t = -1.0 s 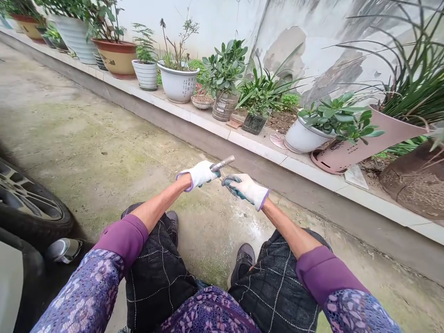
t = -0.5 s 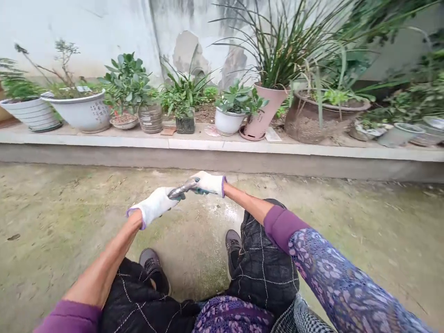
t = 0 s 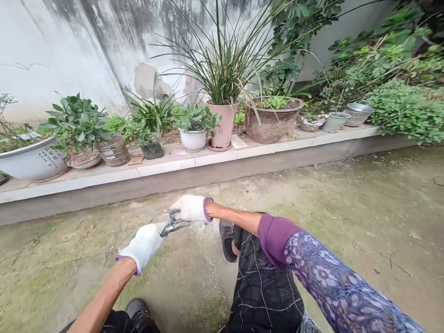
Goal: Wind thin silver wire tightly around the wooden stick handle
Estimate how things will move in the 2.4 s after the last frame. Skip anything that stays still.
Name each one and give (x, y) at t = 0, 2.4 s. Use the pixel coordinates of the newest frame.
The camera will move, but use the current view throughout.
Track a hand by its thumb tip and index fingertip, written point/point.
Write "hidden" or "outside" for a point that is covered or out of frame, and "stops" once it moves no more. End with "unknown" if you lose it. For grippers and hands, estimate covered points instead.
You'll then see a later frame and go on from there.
wooden stick handle: (171, 228) (146, 220)
left hand: (167, 235)/(168, 234) (157, 228)/(159, 224)

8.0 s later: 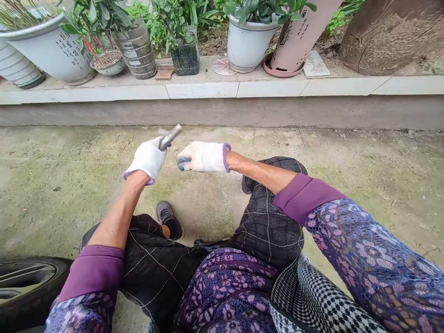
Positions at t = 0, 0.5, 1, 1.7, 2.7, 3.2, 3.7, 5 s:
wooden stick handle: (166, 142) (171, 138) (183, 162) (186, 158) (185, 162) hidden hidden (220, 148)
thin silver wire: (173, 152) (177, 139) (192, 151) hidden (192, 154) (169, 147) hidden (209, 145)
left hand: (166, 150)/(169, 148) (178, 148)/(180, 144) (178, 163)/(180, 163) (181, 162)/(182, 161) (182, 163)/(181, 163) unknown
right hand: (182, 166)/(186, 171) (188, 143)/(188, 148) (194, 143)/(195, 147) (192, 149)/(195, 153) (195, 148)/(196, 152) (185, 161)/(186, 166) (197, 143)/(196, 147) (223, 162)/(227, 161)

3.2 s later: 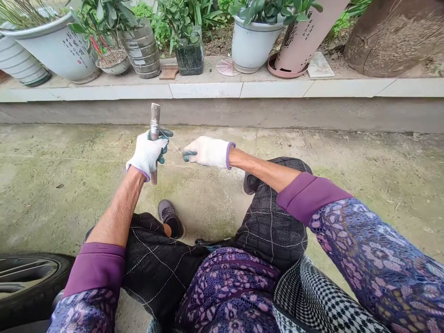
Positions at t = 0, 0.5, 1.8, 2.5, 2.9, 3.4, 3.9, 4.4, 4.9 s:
wooden stick handle: hidden hidden (224, 147) (220, 165) (246, 182) (232, 205) (253, 177) (247, 205) (241, 238)
thin silver wire: (173, 145) hidden (214, 144) (215, 164) (219, 175) (226, 193) (238, 186) (233, 206) (228, 225)
right hand: (189, 160)/(190, 164) (200, 142)/(200, 146) (227, 161)/(231, 161) (228, 180)/(226, 183) (253, 190)/(257, 189) (246, 219)/(246, 219) (258, 188)/(255, 186) unknown

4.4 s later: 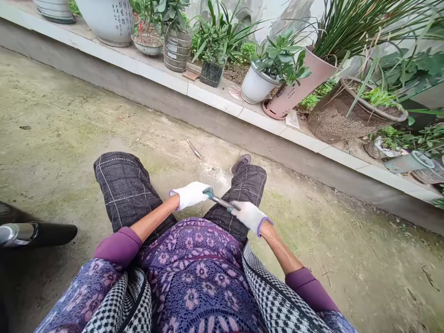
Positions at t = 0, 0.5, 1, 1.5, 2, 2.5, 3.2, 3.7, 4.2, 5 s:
wooden stick handle: (224, 189) (212, 210) (225, 189) (214, 222) (224, 195) (217, 210) (219, 208) (216, 210) (207, 229) (225, 195)
thin silver wire: (212, 187) (204, 201) (214, 189) (204, 209) (212, 192) (208, 202) (212, 202) (203, 202) (202, 214) (214, 195)
left hand: (207, 196)/(209, 198) (203, 195)/(207, 194) (206, 199)/(209, 198) (201, 198)/(203, 198) (204, 202)/(207, 201) (204, 203)/(205, 203) (202, 203)/(208, 201) (186, 204)/(190, 201) (196, 204)/(199, 205) (201, 205)/(203, 206)

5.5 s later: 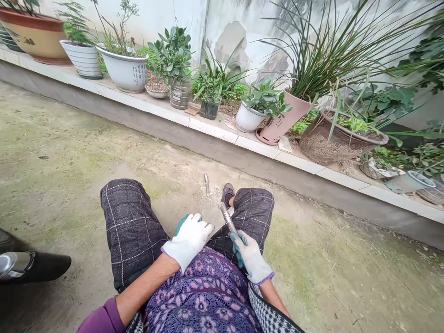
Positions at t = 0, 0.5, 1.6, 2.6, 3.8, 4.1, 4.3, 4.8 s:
wooden stick handle: (230, 224) (231, 223) (213, 236) hidden (228, 209) (224, 218) (222, 224) (216, 202)
thin silver wire: hidden hidden hidden hidden (219, 214) (206, 235) (208, 223) (213, 196)
left hand: (205, 235)/(208, 233) (209, 233)/(213, 232) (199, 225)/(200, 226) (201, 222)/(202, 225) (210, 226)/(213, 225) (202, 230)/(204, 231) (205, 225)/(204, 228) (207, 191)/(208, 193)
right hand: (231, 232)/(231, 239) (230, 232)/(228, 228) (218, 223)/(220, 227) unknown

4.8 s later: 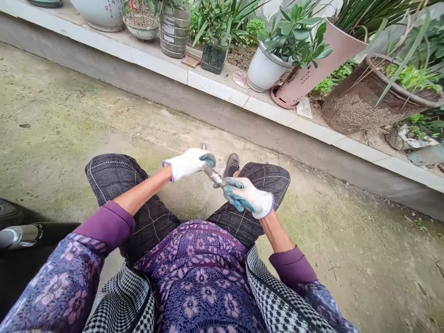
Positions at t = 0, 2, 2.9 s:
wooden stick handle: (218, 179) hidden (222, 169)

